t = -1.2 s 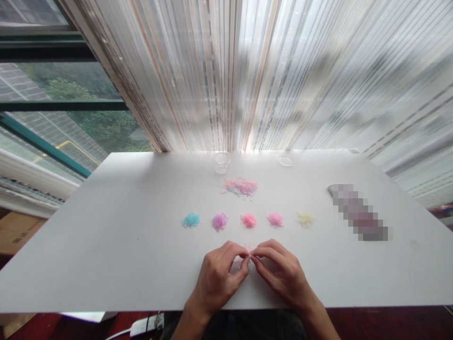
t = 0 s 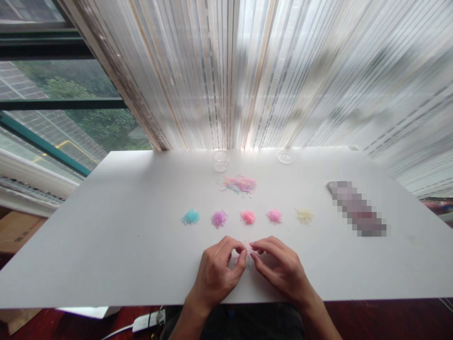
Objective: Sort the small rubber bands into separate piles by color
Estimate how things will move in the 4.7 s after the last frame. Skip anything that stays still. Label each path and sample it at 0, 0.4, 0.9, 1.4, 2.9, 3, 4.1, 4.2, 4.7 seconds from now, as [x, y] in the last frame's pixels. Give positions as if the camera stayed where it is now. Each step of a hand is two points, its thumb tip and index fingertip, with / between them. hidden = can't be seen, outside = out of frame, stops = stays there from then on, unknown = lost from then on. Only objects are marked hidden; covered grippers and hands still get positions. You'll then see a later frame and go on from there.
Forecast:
teal rubber band: hidden hidden hidden hidden [246, 250] [246, 249] [184, 219] [183, 219] hidden
left hand: [243, 251]/[244, 256] [244, 252]/[245, 256] [244, 252]/[244, 256] [245, 251]/[247, 254] [242, 250]/[243, 252] [242, 249]/[243, 253] [179, 222]/[179, 222] [177, 222]/[178, 223] [236, 253]/[244, 246]

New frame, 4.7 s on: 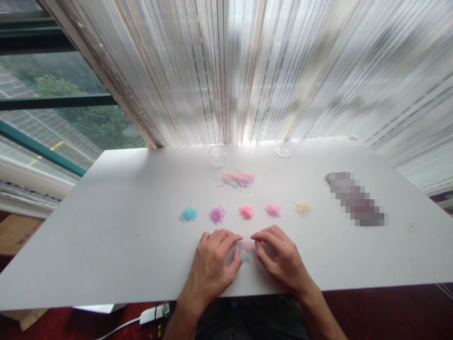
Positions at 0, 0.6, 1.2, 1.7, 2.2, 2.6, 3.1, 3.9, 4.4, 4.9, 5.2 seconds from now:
teal rubber band: hidden hidden hidden hidden hidden hidden hidden [238, 247] [180, 216] [180, 217] hidden
left hand: [235, 248]/[243, 241] [236, 247]/[240, 250] [240, 248]/[242, 249] [239, 248]/[241, 248] [239, 248]/[241, 248] [240, 248]/[242, 248] [239, 249]/[241, 249] [235, 248]/[237, 251] [174, 219]/[174, 217] [174, 220]/[172, 215] [177, 220]/[177, 215]
right hand: [259, 241]/[252, 241] [250, 246]/[244, 243] [252, 246]/[247, 248] [251, 247]/[247, 246] [251, 247]/[248, 246] [251, 248]/[247, 244] [251, 248]/[247, 247] [252, 245]/[249, 246] stops

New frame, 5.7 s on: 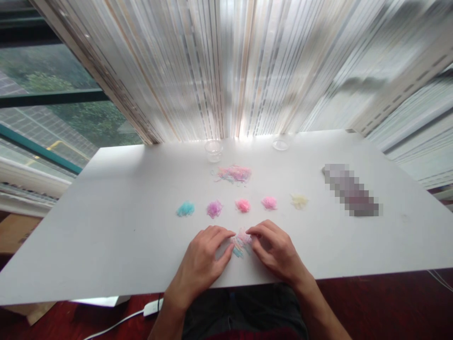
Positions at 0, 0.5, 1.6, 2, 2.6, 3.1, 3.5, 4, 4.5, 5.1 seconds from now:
left hand: [230, 245]/[236, 239] [231, 243]/[237, 241] [234, 248]/[238, 248] stops
right hand: [254, 236]/[247, 237] [249, 244]/[247, 247] [248, 258]/[248, 259] [248, 251]/[249, 258] [250, 250]/[249, 257] [249, 251]/[246, 254] stops

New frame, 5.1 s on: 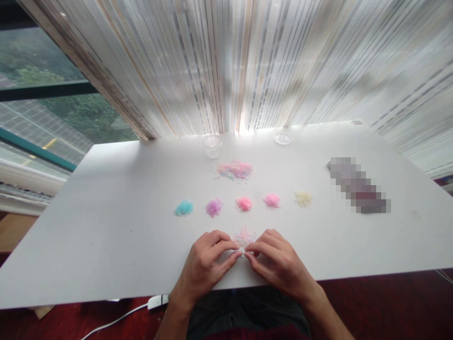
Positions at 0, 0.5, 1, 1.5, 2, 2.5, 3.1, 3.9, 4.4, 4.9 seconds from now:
teal rubber band: hidden [242, 249] [240, 247] [178, 211] [177, 207] hidden hidden hidden hidden hidden
left hand: [237, 251]/[240, 249] [235, 250]/[240, 250] [234, 250]/[241, 249] [174, 213]/[176, 211] [171, 210]/[174, 209] [179, 221]/[181, 215] [234, 253]/[238, 255] [236, 234]/[242, 226] [237, 235]/[241, 233] [237, 235]/[240, 234]
right hand: [249, 252]/[246, 254] [249, 251]/[247, 254] [251, 249]/[247, 252] [255, 243]/[250, 248] [256, 244]/[251, 248] [256, 244]/[252, 248] [249, 257]/[247, 256] [254, 238]/[249, 235] [252, 239]/[246, 236] [254, 238]/[250, 239]

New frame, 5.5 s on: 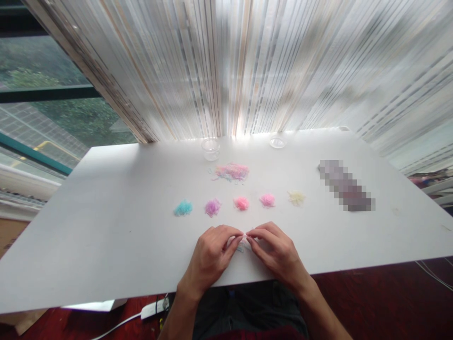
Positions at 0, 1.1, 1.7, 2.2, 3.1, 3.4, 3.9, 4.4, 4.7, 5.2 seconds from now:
light pink rubber band: [245, 234] [252, 232] [274, 197] [272, 200] hidden hidden hidden hidden hidden hidden
light pink rubber band: hidden hidden hidden hidden [244, 231] [245, 230] [268, 197] hidden hidden hidden
right hand: [252, 237]/[247, 237] [256, 235]/[254, 235] [275, 196]/[276, 198] [275, 202]/[275, 201] [250, 231]/[246, 232] [250, 231]/[247, 233] [273, 208]/[264, 197] [267, 213]/[261, 196] [267, 213]/[260, 196] [267, 212]/[266, 194]

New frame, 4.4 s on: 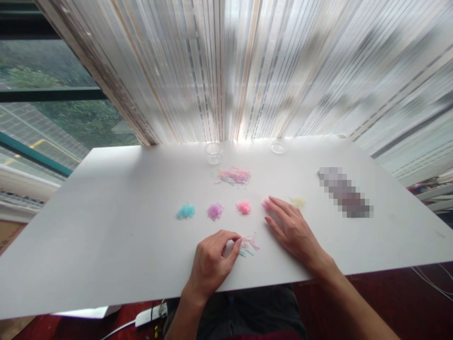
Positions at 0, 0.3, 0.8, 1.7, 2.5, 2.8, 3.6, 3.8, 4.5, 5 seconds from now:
light pink rubber band: hidden hidden hidden hidden [250, 238] [259, 214] [273, 202] [275, 205] hidden hidden
right hand: [269, 217]/[263, 201] [269, 218]/[262, 201] [269, 217]/[268, 199] [252, 239]/[249, 237] [254, 238]/[252, 242] [264, 215]/[259, 218] [274, 204]/[273, 207] [277, 204]/[276, 207] [255, 241]/[250, 238] [258, 238]/[254, 238]

